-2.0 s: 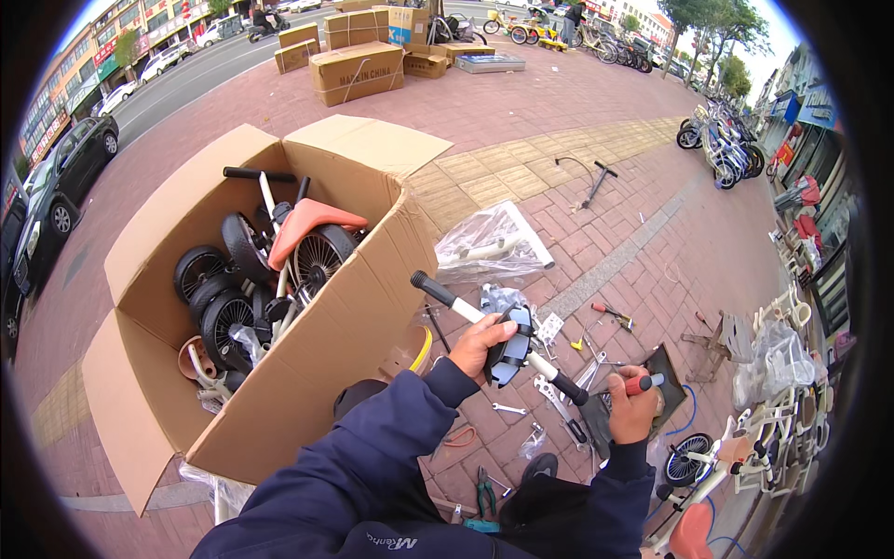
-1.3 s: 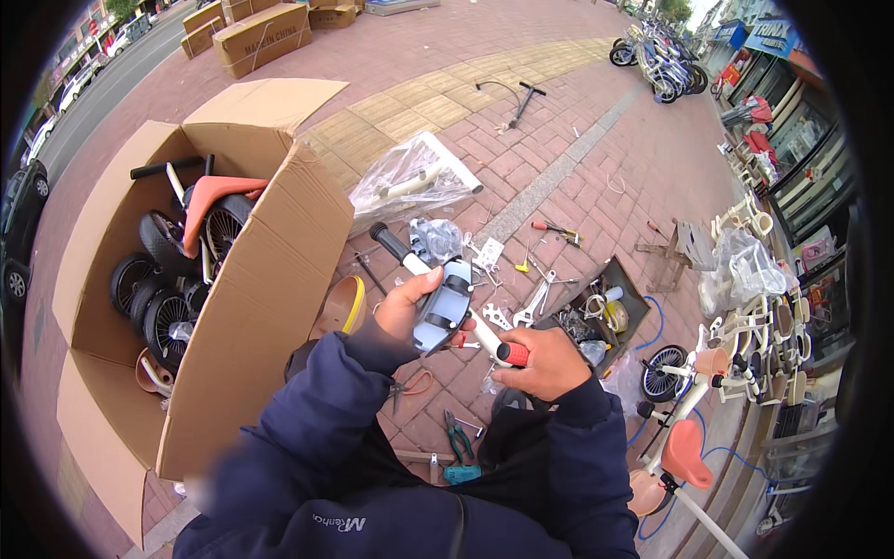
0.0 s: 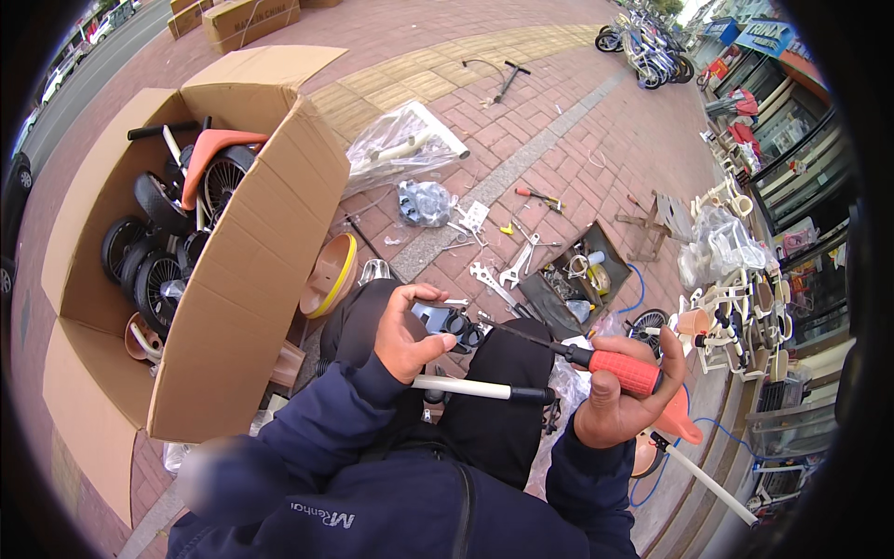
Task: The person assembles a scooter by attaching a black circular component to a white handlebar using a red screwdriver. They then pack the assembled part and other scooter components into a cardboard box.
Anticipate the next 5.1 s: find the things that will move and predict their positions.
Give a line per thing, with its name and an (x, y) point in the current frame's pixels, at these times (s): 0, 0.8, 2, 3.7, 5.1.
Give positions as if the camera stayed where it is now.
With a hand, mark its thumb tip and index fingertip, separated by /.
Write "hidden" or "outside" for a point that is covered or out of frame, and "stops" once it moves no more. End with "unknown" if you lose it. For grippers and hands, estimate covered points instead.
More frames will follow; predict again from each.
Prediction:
black and blue round headlight: (447, 326) (448, 329) (434, 339) (400, 432) (402, 434)
red-handled screwdriver: (594, 361) (580, 356) (584, 350) (494, 405) (449, 403)
left hand: (451, 339)/(436, 296) (454, 345)/(438, 299) (446, 357)/(424, 313) (381, 412)/(380, 405) (384, 414)/(376, 404)
right hand: (595, 382)/(667, 326) (586, 375)/(644, 331) (598, 360)/(626, 312) (504, 402)/(509, 353) (444, 427)/(442, 348)

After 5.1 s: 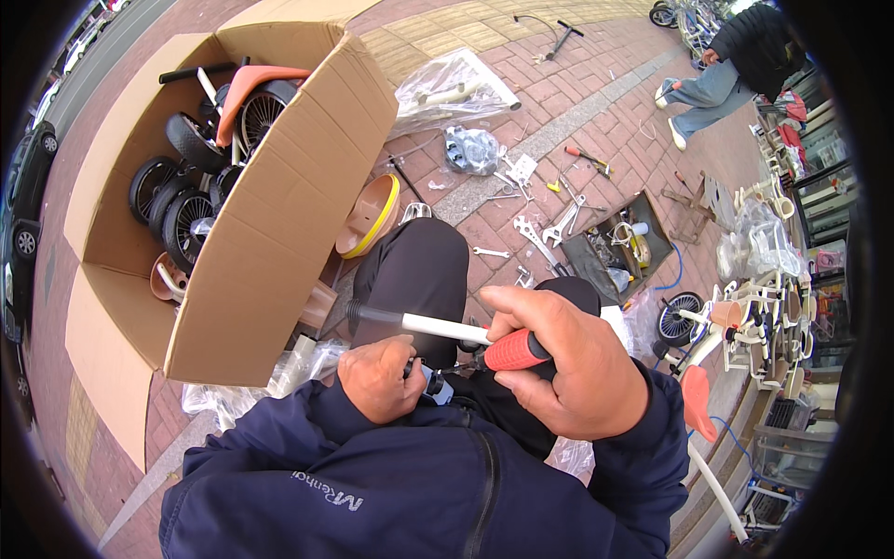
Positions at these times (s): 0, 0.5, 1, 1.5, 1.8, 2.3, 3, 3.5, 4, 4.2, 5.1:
black and blue round headlight: (434, 386) (433, 390) (420, 390) (420, 391) (422, 384) (411, 390) (411, 393) (416, 384) (471, 325) (476, 312) (512, 308)
red-handled screwdriver: (500, 355) (507, 359) (502, 370) (504, 364) (502, 370) (516, 369) (512, 377) (469, 379) (527, 377) (522, 375) (549, 370)
left hand: (418, 362)/(411, 351) (416, 364)/(408, 367) (415, 370)/(403, 363) (414, 375)/(395, 360) (439, 352)/(442, 345) (431, 385)/(447, 382) (433, 387)/(438, 379) (400, 315)/(405, 321) (431, 327)/(454, 315) (470, 340)/(452, 312) (469, 286)/(449, 302)
right hand: (489, 382)/(501, 291) (504, 379)/(492, 310) (496, 389)/(500, 324) (509, 384)/(502, 319) (516, 388)/(506, 329) (531, 377)/(535, 323) (495, 392)/(494, 376) (452, 384)/(470, 384) (514, 326)/(508, 345) (511, 323)/(501, 338) (544, 326)/(540, 333)

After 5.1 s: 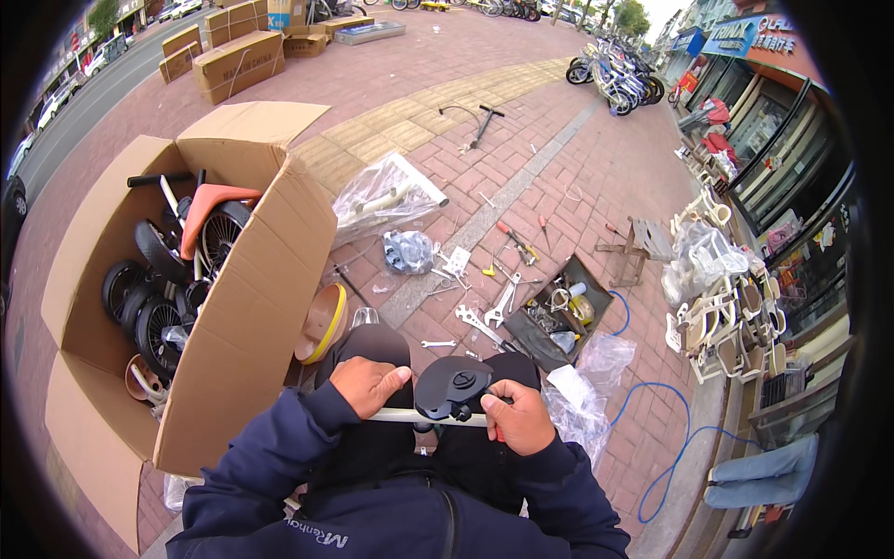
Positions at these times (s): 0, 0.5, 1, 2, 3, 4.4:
black and blue round headlight: (453, 389) (471, 375) (443, 391) (434, 390) (437, 393) (436, 398)
left hand: (411, 376)/(398, 392) (426, 432)/(398, 413) (424, 376)/(406, 395) (437, 374)/(432, 397) (440, 390)/(422, 387) (432, 397)/(407, 386)
right hand: (483, 399)/(482, 405) (501, 387)/(497, 400) (466, 402)/(468, 411) (455, 417)/(457, 429) (439, 431)/(459, 434) (423, 432)/(433, 438)

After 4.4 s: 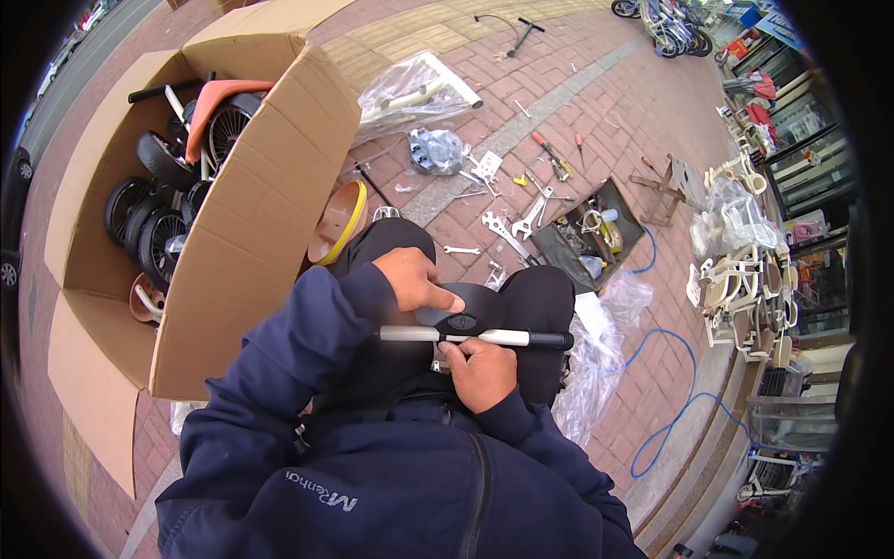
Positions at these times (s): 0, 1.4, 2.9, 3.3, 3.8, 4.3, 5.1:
white scooter handlebar with black grips: (450, 335) (458, 314) (448, 314) (448, 312) (434, 324) (433, 331) (416, 286)
black and blue round headlight: (462, 309) (472, 288) (475, 296) (435, 342) (418, 347) (427, 362) (386, 298)
left hand: (459, 308)/(430, 294) (413, 277)/(403, 300) (407, 284)/(404, 310) (393, 312)/(397, 330) (372, 341)/(373, 325) (381, 347)/(406, 346) (362, 281)/(367, 289)
right hand: (445, 347)/(454, 355) (504, 333)/(520, 305) (517, 369)/(521, 344) (499, 370)/(508, 359) (490, 366)/(502, 358) (499, 376)/(507, 358) (409, 257)/(416, 233)

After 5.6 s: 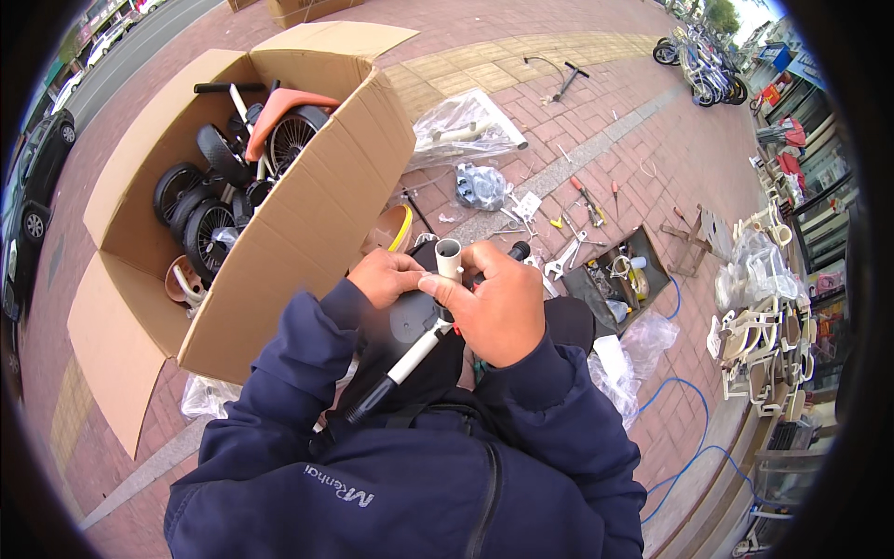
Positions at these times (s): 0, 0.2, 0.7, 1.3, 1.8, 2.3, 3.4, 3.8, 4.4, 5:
white scooter handlebar with black grips: (441, 327) (456, 374) (466, 392) (487, 365) stops
black and blue round headlight: (413, 317) (424, 368) (484, 371) (501, 350) stops
red-handled screwdriver: hidden hidden hidden (580, 357) (582, 368) (600, 381) (581, 372) (563, 354) (573, 407) (587, 412)
left hand: (424, 279)/(425, 280) (448, 324)/(461, 313) (424, 285)/(423, 295) (448, 372)/(469, 370) (451, 369)/(469, 357) (464, 356)/(480, 353) (466, 349)/(477, 376) (450, 336)/(462, 354) (468, 357)/(475, 366) (473, 383)/(480, 384)
right hand: (428, 281)/(459, 269) (420, 302)/(456, 298) (452, 302)/(473, 303) (591, 301)/(580, 290) (602, 317)/(593, 308) (671, 368)/(670, 343) (662, 362)/(653, 336) (586, 344)/(594, 331) (591, 409)/(598, 401) (611, 408)/(614, 403)

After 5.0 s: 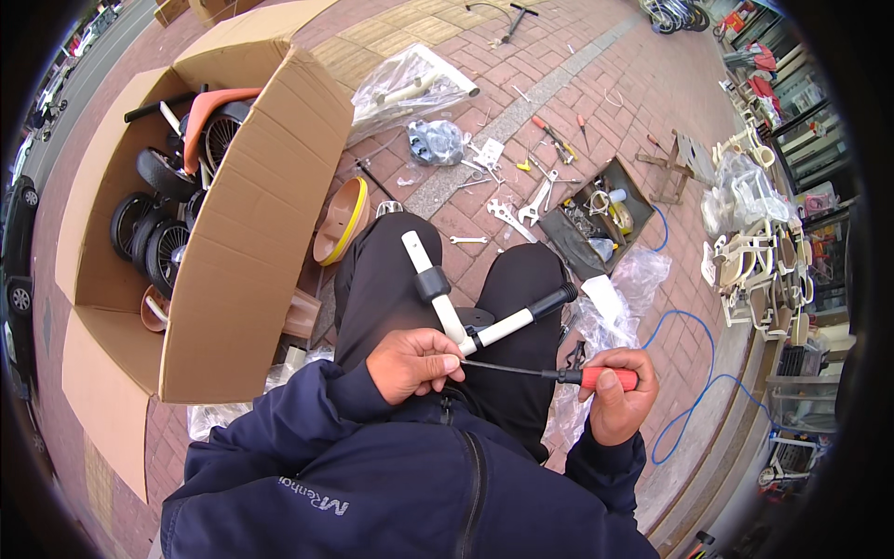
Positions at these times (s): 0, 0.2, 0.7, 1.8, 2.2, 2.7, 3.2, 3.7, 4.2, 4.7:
red-handled screwdriver: (581, 377) (583, 377) (584, 376) (557, 383) (550, 388) (560, 383) (557, 385) (552, 384) (542, 392) (547, 390)
left hand: (451, 360)/(461, 359) (460, 365)/(460, 359) (468, 366)/(471, 356) (469, 347)/(473, 337) (457, 349)/(464, 342) (462, 345)/(471, 335) (468, 345)/(475, 334) (470, 345)/(475, 333) (449, 344)/(449, 334) (473, 355)/(472, 331)
right hand: (607, 372)/(610, 363) (610, 369)/(613, 362) (607, 368)/(615, 364) (551, 386)/(578, 375) (546, 393)/(571, 385) (555, 388)/(578, 381) (555, 389)/(579, 383) (548, 391)/(571, 384) (530, 411)/(560, 389) (535, 408)/(565, 383)

